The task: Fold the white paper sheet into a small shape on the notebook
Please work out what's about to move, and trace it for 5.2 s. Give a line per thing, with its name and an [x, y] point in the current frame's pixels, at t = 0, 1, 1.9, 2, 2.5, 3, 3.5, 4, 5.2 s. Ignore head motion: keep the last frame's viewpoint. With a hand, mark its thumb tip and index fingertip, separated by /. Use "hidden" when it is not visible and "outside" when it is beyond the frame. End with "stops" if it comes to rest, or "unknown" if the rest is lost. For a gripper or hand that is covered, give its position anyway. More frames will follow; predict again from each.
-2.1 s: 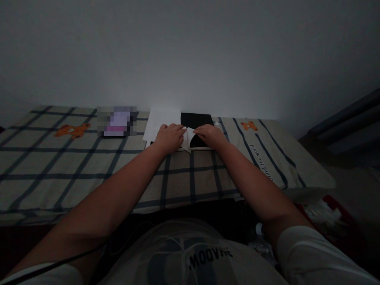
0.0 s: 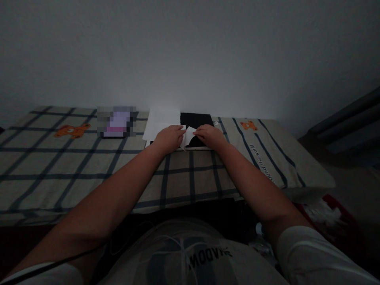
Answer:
white paper sheet: [176, 137] [174, 135] [172, 133] [172, 133] [172, 133] [172, 132] stops

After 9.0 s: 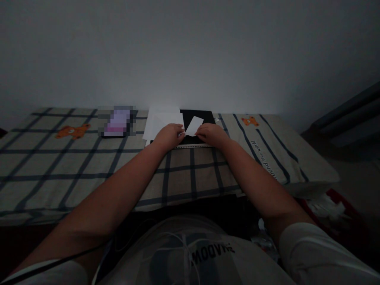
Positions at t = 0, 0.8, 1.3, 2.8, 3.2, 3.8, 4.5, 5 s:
left hand: [184, 134]/[185, 134] [184, 135]/[185, 134] [183, 135]/[185, 134] [189, 137]/[193, 136] [186, 126]/[184, 125] [186, 126]/[180, 120] [186, 125]/[180, 128] [183, 123]/[178, 125]
right hand: [198, 135]/[194, 136] [199, 136]/[194, 137] [199, 137]/[196, 139] [202, 120]/[207, 119] [195, 123]/[200, 122] [193, 123]/[195, 126] [195, 121]/[199, 126] [192, 127]/[197, 130]

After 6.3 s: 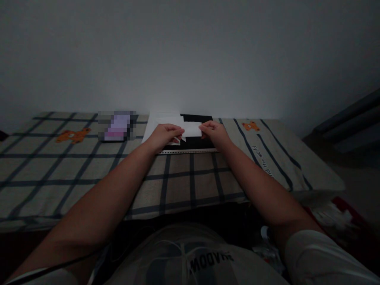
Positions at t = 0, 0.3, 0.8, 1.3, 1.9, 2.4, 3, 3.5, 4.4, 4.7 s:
left hand: [185, 131]/[182, 132] [185, 131]/[183, 131] [184, 128]/[181, 129] [182, 126]/[180, 126] [191, 137]/[192, 130] [191, 136]/[190, 131] [191, 131]/[186, 134] stops
right hand: [197, 126]/[201, 128] [196, 125]/[201, 128] [196, 127]/[200, 129] [195, 129]/[196, 131] [191, 133]/[191, 134] [189, 134]/[191, 134] [190, 133]/[193, 135] [191, 133]/[192, 136] [192, 130]/[193, 134] [191, 133]/[193, 134]

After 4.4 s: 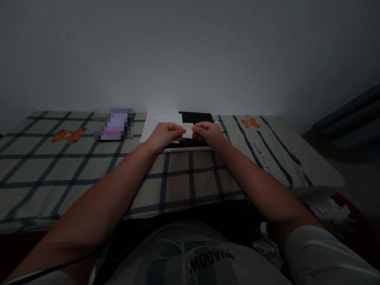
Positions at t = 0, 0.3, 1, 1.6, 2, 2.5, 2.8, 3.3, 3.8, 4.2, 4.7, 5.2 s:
left hand: [190, 131]/[184, 133] [189, 130]/[184, 132] [187, 129]/[185, 130] [186, 124]/[186, 129] [188, 130]/[187, 130] [189, 132]/[188, 129] [187, 129]/[187, 130] [187, 129]/[188, 129] [188, 132]/[188, 131] stops

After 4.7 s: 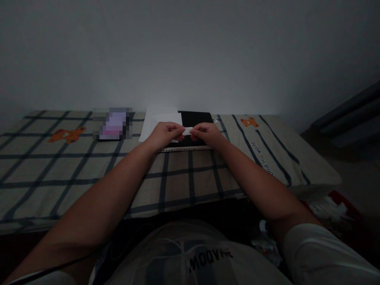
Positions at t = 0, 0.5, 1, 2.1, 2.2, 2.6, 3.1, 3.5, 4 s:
small white paper piece: [187, 131] [188, 133] [188, 135] [187, 131] [187, 131] [186, 132] [215, 121] [216, 122] hidden
left hand: [188, 130]/[185, 133] [186, 131]/[185, 134] [187, 133]/[185, 137] [187, 132]/[184, 133] [187, 132]/[184, 133] [184, 129]/[181, 134] [183, 133]/[184, 133] [179, 133]/[181, 132] [182, 138]/[183, 132]
right hand: [188, 131]/[191, 135] [188, 131]/[188, 133] [186, 132]/[187, 133] [189, 132]/[192, 131] [189, 131]/[192, 131] [188, 131]/[191, 131] [220, 122]/[219, 120] [221, 125]/[220, 125] [212, 121]/[211, 122]

